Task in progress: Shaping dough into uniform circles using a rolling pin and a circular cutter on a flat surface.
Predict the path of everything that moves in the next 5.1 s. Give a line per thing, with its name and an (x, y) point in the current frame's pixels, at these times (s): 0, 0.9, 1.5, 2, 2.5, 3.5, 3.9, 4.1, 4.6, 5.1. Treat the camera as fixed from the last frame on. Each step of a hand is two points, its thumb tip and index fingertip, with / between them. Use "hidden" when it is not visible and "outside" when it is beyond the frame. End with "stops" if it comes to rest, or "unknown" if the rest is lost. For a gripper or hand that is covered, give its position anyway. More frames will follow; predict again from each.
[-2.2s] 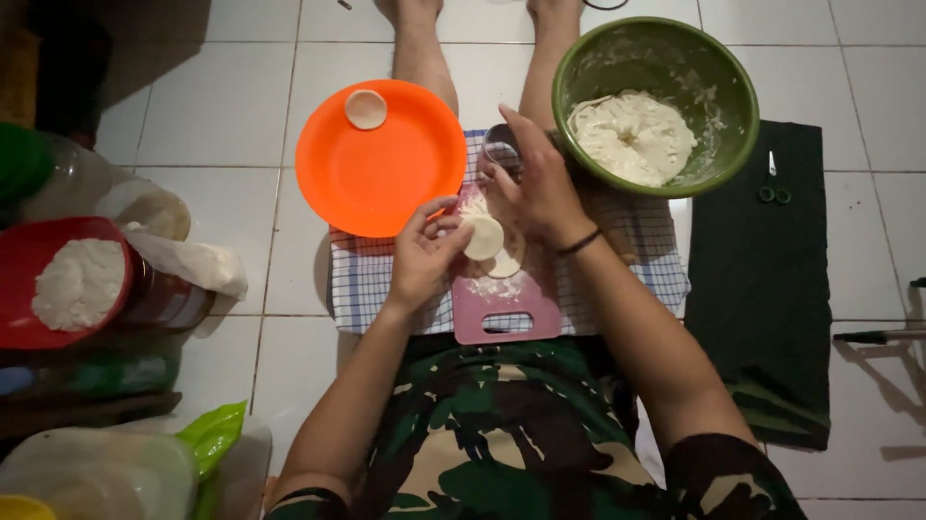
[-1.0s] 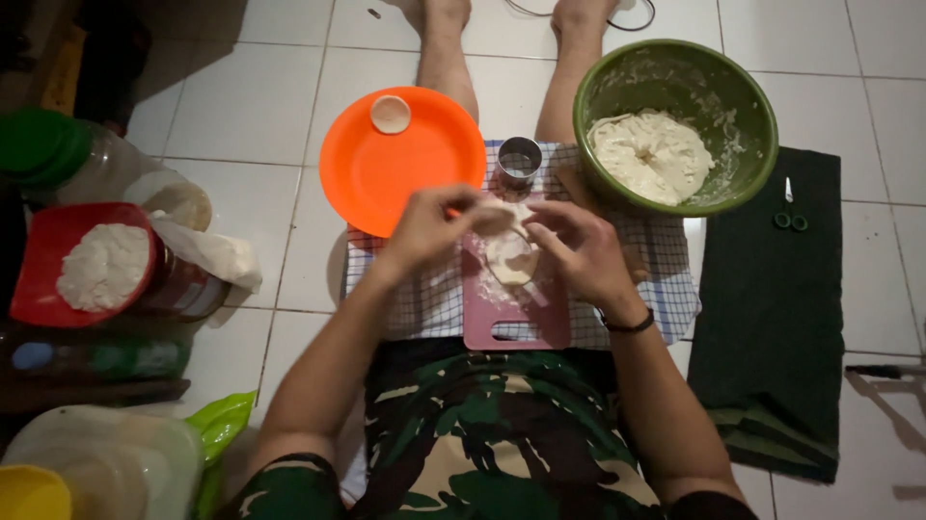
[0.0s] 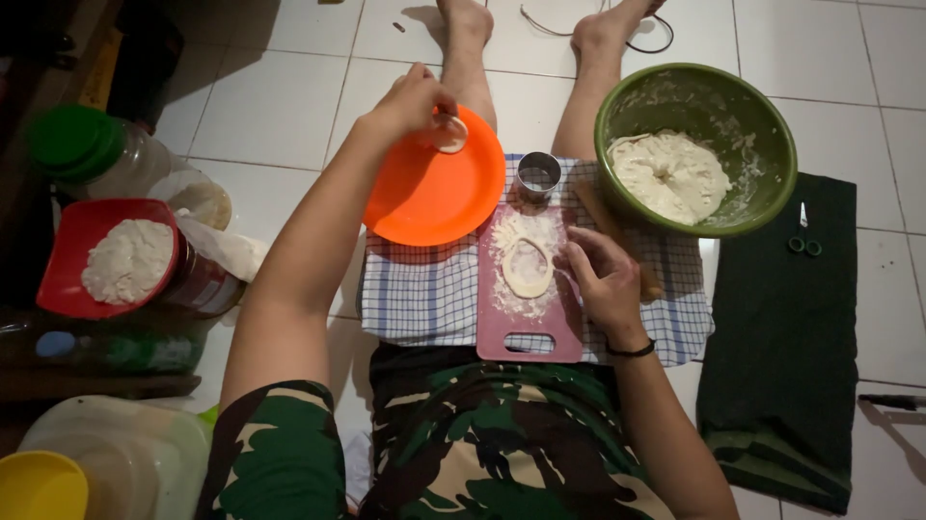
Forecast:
leftover dough trimming: (527, 267) (527, 267) (537, 271) (535, 281) (544, 282) (667, 113) hidden hidden hidden (630, 133)
left hand: (438, 131)/(448, 116) (444, 123)/(450, 111) (524, 277)/(530, 236) (525, 306)/(524, 257) (526, 281)/(524, 276) (537, 259)/(541, 249) stops
right hand: (569, 251)/(569, 232) (567, 251)/(569, 232) (533, 257)/(534, 249) (551, 301)/(542, 301) (544, 291)/(540, 283) (640, 137)/(630, 110) (601, 151)/(594, 145) (612, 152)/(602, 141) (618, 141)/(610, 130) (646, 132)/(639, 105)

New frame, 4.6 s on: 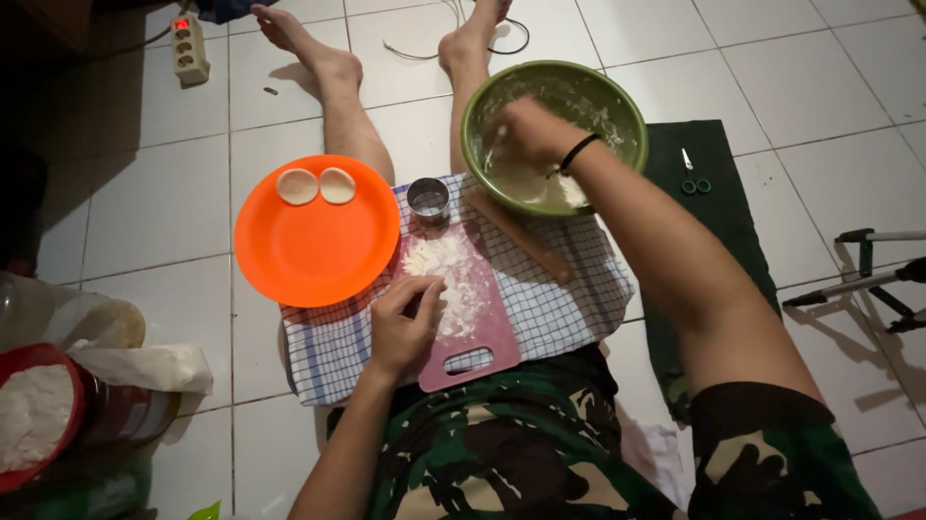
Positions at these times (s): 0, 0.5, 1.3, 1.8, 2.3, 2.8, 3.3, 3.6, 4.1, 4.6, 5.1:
left hand: (442, 283)/(447, 287) (441, 290)/(443, 285) (436, 288)/(440, 292) (456, 283)/(456, 280) (550, 159)/(556, 157) (562, 174)/(564, 161) (561, 169)/(560, 162) (569, 170)/(564, 159) (569, 173)/(563, 168) (569, 207)/(549, 191) (544, 181)/(548, 170)
right hand: (498, 155)/(488, 147) (519, 142)/(507, 119) (565, 188)/(543, 156) (551, 176)/(551, 158) (557, 178)/(556, 161) (570, 154)/(565, 146) (589, 172)/(567, 141) (581, 166)/(572, 158) (583, 157)/(573, 148) (587, 156)/(581, 136) (566, 190)/(574, 176)

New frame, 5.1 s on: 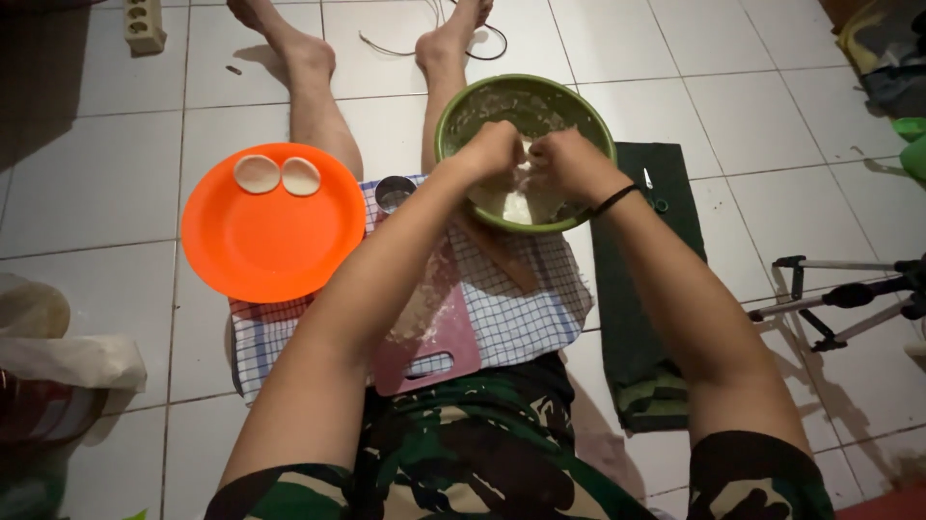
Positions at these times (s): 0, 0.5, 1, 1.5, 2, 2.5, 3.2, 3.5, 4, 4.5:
small lump of dough: (531, 152) (538, 151) (567, 121) (455, 237) (415, 288) (401, 290) (409, 276) (398, 263) (404, 278) (404, 265)
left hand: (513, 177)/(517, 167) (536, 187)/(524, 172) (532, 191)/(518, 181) (439, 273)/(448, 202) (417, 308)/(414, 275) (405, 297)/(399, 284) (404, 298)/(393, 273) (392, 282)/(389, 263) (398, 288)/(399, 272) (396, 288)/(396, 272)
right hand: (533, 185)/(541, 172) (540, 160)/(542, 169) (555, 128)/(553, 120) (461, 259)/(450, 222) (416, 297)/(413, 284) (410, 317)/(405, 279) (416, 291)/(414, 263) (410, 288)/(402, 263) (412, 294)/(404, 274) (426, 280)/(410, 256)

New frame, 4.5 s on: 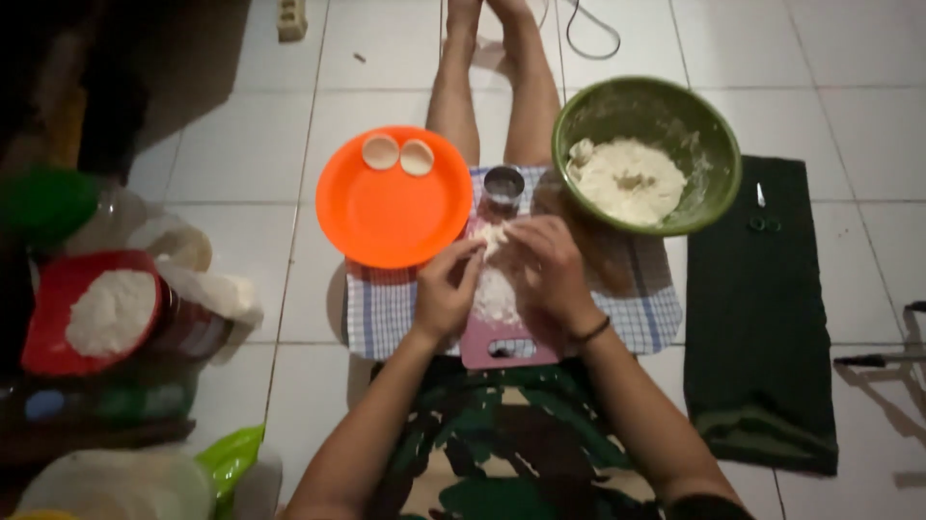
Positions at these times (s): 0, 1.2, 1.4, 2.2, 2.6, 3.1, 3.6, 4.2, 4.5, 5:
small lump of dough: (493, 237) (500, 254) (496, 264) (497, 266) (494, 256) (497, 266) (479, 234) (493, 250) (488, 269) (513, 242)
left hand: (484, 257)/(486, 243) (506, 284)/(496, 247) (499, 280)/(496, 249) (488, 280)/(493, 257) (496, 271)/(487, 244) (490, 274)/(497, 256) (466, 249)/(468, 230) (499, 272)/(487, 235) (496, 275)/(488, 258) (510, 283)/(495, 246)
right hand: (512, 253)/(500, 228) (507, 256)/(500, 244) (506, 265)/(499, 241) (501, 267)/(495, 253) (512, 264)/(499, 243) (500, 274)/(493, 251) (494, 256)/(488, 229) (494, 262)/(499, 230) (490, 279)/(487, 250) (515, 256)/(516, 223)

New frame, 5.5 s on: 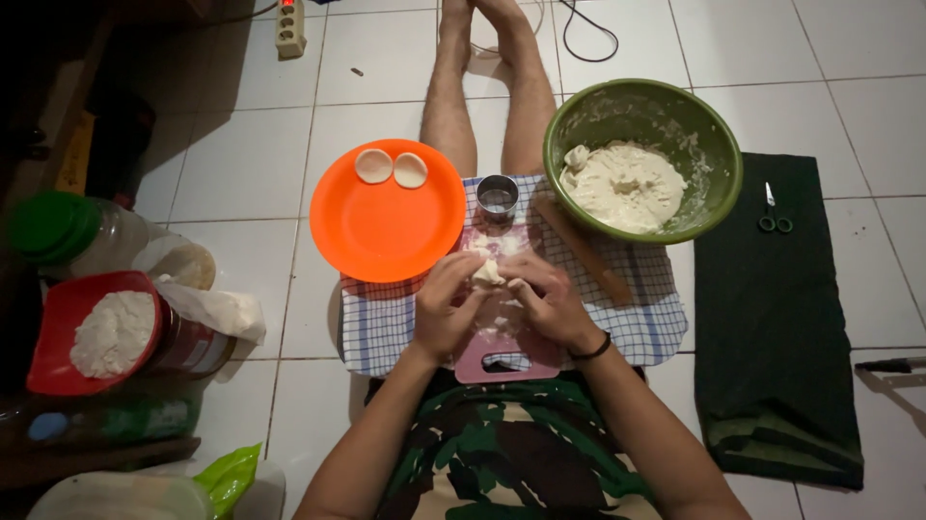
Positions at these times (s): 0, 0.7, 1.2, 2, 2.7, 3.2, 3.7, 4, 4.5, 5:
small lump of dough: (488, 272) (505, 266) (489, 246) (477, 255) (500, 247) (495, 270) (504, 262) (495, 279) (483, 277) (510, 265)
left hand: (494, 286)/(484, 259) (482, 279)/(487, 255) (483, 277)/(491, 250) (461, 263)/(465, 248) (464, 261)/(467, 242) (470, 264)/(475, 249) (499, 292)/(492, 258) (504, 298)/(493, 264) (495, 289)/(491, 280) (505, 297)/(495, 257)
right hand: (505, 279)/(493, 274) (516, 269)/(512, 255) (490, 282)/(493, 242) (478, 277)/(472, 263) (512, 260)/(498, 244) (507, 288)/(488, 275) (511, 271)/(508, 254) (507, 279)/(500, 266) (493, 301)/(480, 270) (511, 267)/(518, 250)

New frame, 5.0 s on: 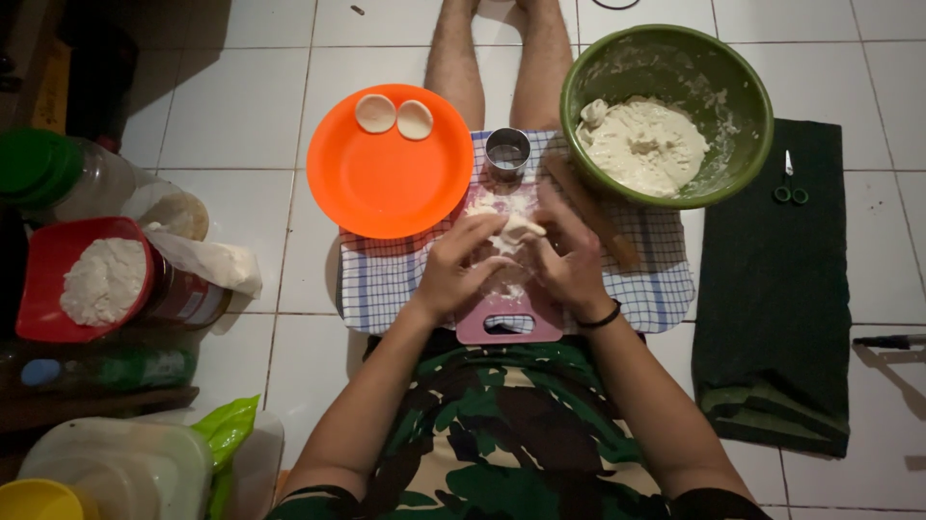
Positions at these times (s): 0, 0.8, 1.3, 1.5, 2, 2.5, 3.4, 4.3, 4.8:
small lump of dough: (521, 227) (499, 236) (515, 235) (522, 233) (483, 236) (516, 234) (504, 232) (491, 240) (502, 242)
left hand: (515, 260)/(506, 218) (491, 242)/(495, 233) (504, 251)/(506, 226) (501, 259)/(506, 251) (502, 249)/(487, 226) (512, 262)/(500, 221) (492, 241)/(495, 222) (496, 245)/(500, 239) (495, 247)/(500, 236)
right hand: (523, 229)/(531, 212) (498, 261)/(510, 213) (521, 238)/(517, 227) (529, 231)/(530, 211) (496, 266)/(490, 228) (517, 236)/(516, 226) (516, 240)/(513, 227) (500, 261)/(498, 229) (512, 244)/(501, 231)

